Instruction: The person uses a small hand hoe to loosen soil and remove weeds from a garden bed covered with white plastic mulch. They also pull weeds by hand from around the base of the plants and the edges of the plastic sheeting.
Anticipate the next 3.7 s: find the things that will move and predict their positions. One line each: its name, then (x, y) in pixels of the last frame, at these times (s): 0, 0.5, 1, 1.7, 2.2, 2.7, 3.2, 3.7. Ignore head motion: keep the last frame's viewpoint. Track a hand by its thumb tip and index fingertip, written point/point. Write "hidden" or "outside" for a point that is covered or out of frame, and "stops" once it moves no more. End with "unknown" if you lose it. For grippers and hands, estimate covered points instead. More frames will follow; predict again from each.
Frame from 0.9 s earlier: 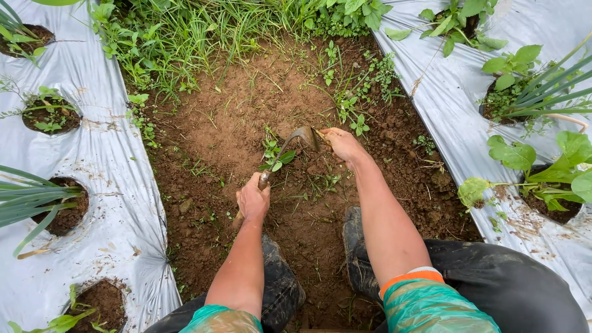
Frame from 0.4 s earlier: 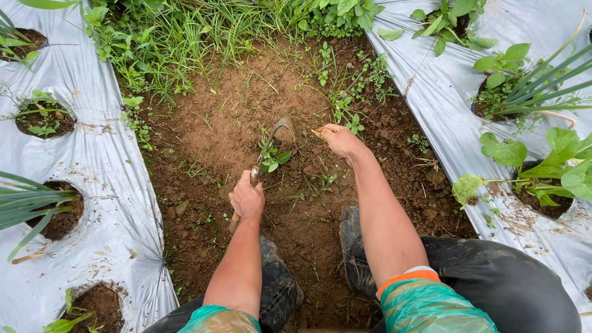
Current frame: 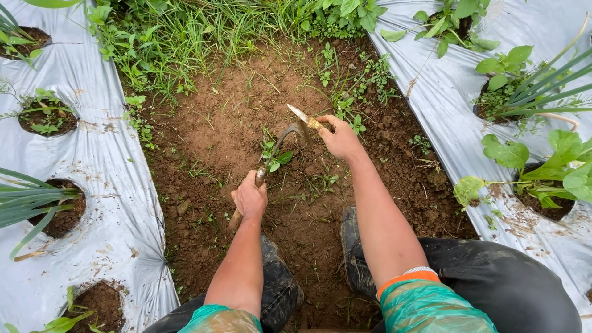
small hand hoe with wooden handle: (263, 168) (266, 156) (274, 153) (257, 145) (255, 149) (263, 154) (258, 168) (258, 168)
small knife: (309, 120) (325, 116) (320, 138) (297, 156) (280, 156) (335, 144) (345, 154) (364, 168)
left hand: (263, 185)/(261, 181) (275, 175)/(265, 170) (277, 156)/(278, 162) (264, 150)/(264, 152) (261, 157)/(260, 154) (275, 163)/(264, 161) (316, 151)/(301, 140) (356, 158)/(345, 144)
right hand: (320, 135)/(316, 124) (327, 133)/(331, 122) (324, 147)/(323, 138) (304, 168)/(305, 164) (286, 167)/(287, 164) (338, 155)/(339, 154) (348, 163)/(348, 163) (370, 180)/(366, 177)

